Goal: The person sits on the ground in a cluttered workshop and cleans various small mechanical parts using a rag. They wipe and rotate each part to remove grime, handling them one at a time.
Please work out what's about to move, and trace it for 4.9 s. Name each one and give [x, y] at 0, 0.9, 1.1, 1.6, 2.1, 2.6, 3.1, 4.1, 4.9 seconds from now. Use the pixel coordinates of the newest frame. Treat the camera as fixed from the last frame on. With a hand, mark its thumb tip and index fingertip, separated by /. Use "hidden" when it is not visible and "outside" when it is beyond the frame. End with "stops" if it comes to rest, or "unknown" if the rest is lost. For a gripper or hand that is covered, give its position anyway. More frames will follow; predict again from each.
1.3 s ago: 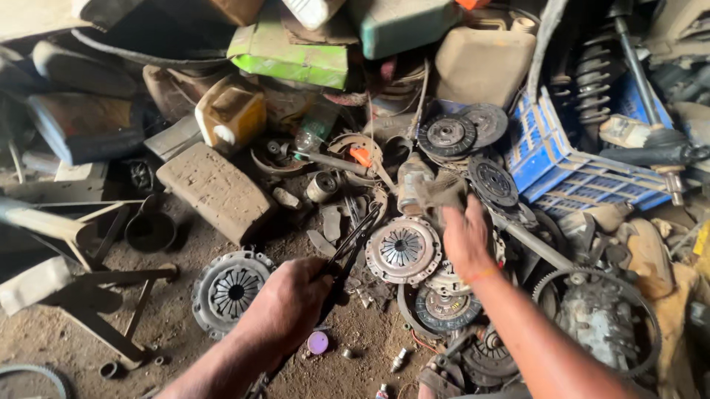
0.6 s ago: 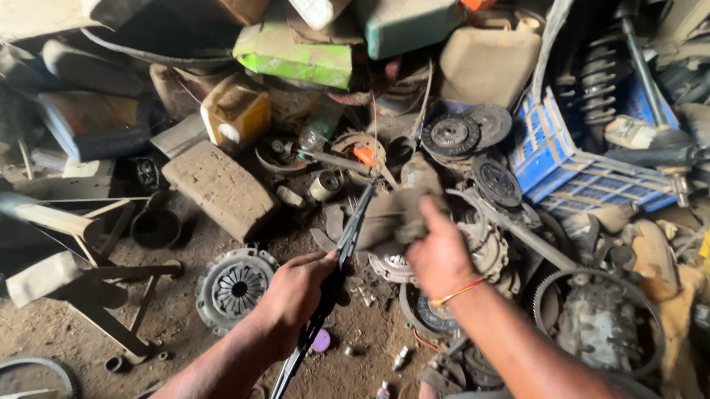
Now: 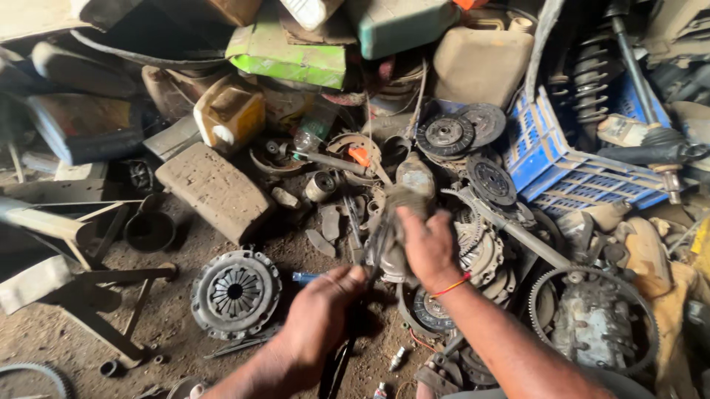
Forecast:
black windshield wiper blades: [355, 297] [319, 289] [324, 290] [332, 275] [263, 251] [304, 259] [215, 206] [336, 291] [325, 303]
dirty brown rag: [399, 222] [320, 278] [322, 263] [331, 239] [315, 364] [326, 258] [349, 282] [392, 240] [348, 270]
left hand: [355, 261]/[375, 279] [301, 243]/[326, 249] [304, 238]/[325, 239] [309, 228]/[336, 222] [230, 195]/[247, 196] [290, 210]/[304, 218] [207, 194]/[207, 202] [336, 264]/[347, 266] [327, 267]/[347, 269]
right hand: [401, 205]/[393, 217] [332, 316]/[330, 258] [327, 292]/[323, 248] [338, 270]/[330, 229] [318, 360]/[305, 339] [336, 290]/[324, 264] [354, 261]/[346, 247] [407, 204]/[402, 194] [363, 272]/[329, 243]

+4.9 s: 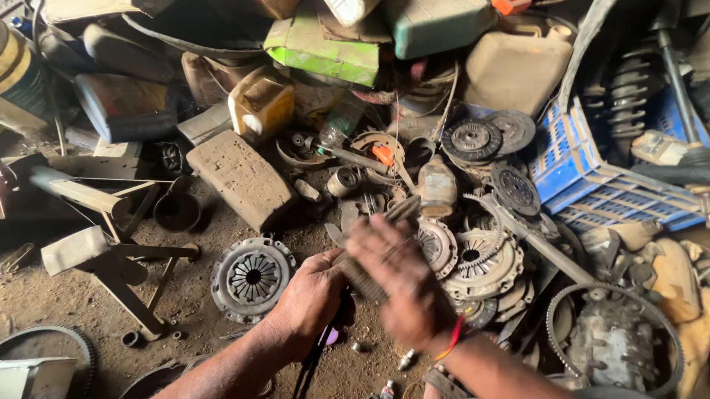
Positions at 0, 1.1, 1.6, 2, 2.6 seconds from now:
black windshield wiper blades: [346, 290] [376, 289] [362, 266] [352, 256] [349, 236]
dirty brown rag: [372, 260] [441, 206] [401, 233] [392, 245] [373, 257]
left hand: [351, 256]/[370, 260] [376, 269]/[381, 279] [352, 252]/[361, 265] [339, 249]/[356, 256] [338, 227]/[356, 238]
right hand: [386, 264]/[356, 232] [465, 184]/[455, 178] [399, 231]/[388, 224] [385, 236]/[374, 223] [370, 259]/[360, 250]

